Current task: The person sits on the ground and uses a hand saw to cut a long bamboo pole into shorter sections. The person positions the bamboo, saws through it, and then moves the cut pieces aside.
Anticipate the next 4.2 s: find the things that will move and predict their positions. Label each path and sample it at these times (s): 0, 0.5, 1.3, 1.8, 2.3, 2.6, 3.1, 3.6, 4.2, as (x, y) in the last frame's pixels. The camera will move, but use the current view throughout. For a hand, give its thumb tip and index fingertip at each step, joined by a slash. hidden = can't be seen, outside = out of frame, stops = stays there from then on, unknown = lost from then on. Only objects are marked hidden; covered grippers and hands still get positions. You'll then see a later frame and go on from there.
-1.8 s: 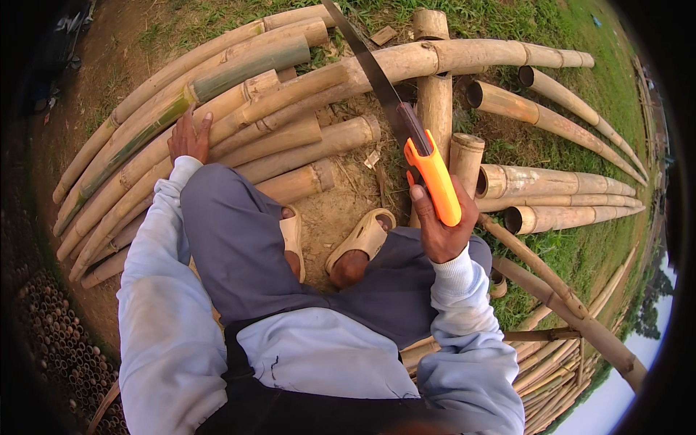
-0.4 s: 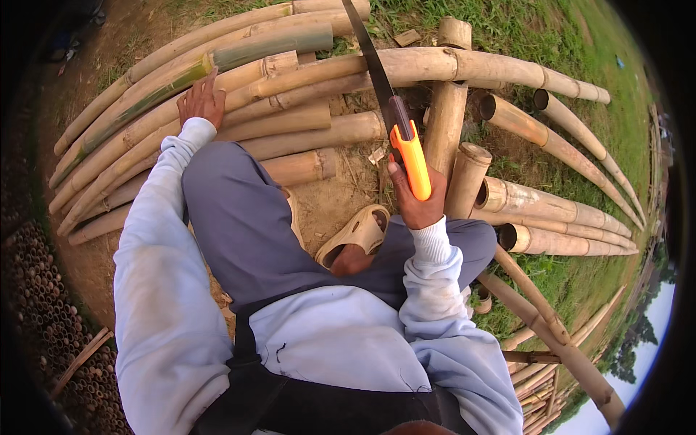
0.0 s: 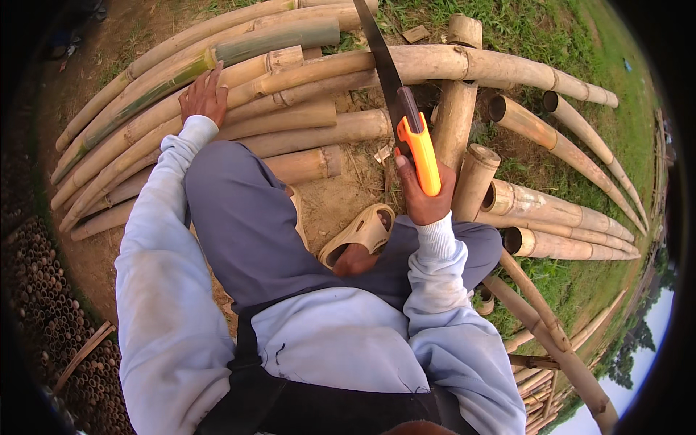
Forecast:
hand saw with orange handle: (405, 100) (398, 91) (420, 212) (406, 89) (402, 89) (412, 160) (412, 153) (409, 148) (423, 211)
long thick bamboo pole: (357, 77) (357, 77) (357, 77) (357, 77) (327, 76) stops
thin bamboo measuring stick: (259, 87) (259, 87) (259, 87) (232, 121) (282, 151) stops
left hand: (222, 88)/(218, 63) (220, 90)/(218, 65) (221, 88)/(212, 65) (230, 127)/(222, 111) (257, 110)/(237, 74) (270, 111)/(255, 75) (269, 108)/(254, 71) (269, 106)/(255, 70) (269, 112)/(256, 76)
right hand: (400, 171)/(401, 170) (394, 158)/(400, 165) (412, 272)/(415, 260) (407, 147)/(408, 153) (404, 146)/(406, 155) (404, 225)/(407, 215) (405, 222)/(406, 212) (402, 217)/(405, 213) (415, 265)/(419, 244)

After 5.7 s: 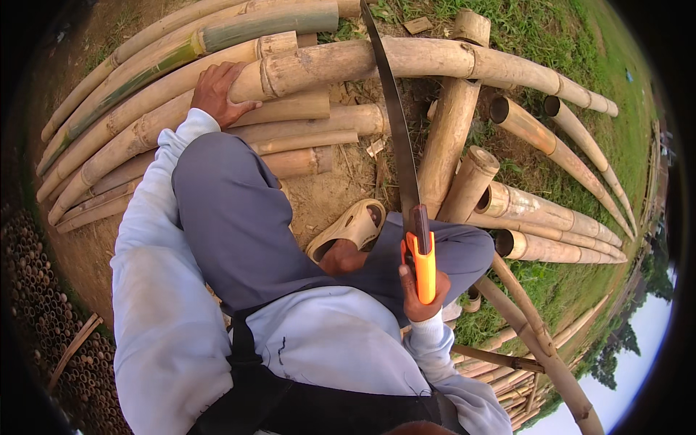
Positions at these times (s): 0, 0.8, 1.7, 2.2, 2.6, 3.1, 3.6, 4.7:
hand saw with orange handle: (413, 204) (402, 96) (411, 150) (409, 158) (414, 221) (414, 219) (412, 218) (409, 163)
right hand: (402, 265)/(407, 246) (396, 162)/(397, 158) (406, 213)/(407, 201) (399, 221)/(401, 212) (406, 283)/(412, 270) (405, 273)/(411, 255) (405, 278)/(410, 262) (402, 223)/(406, 208)

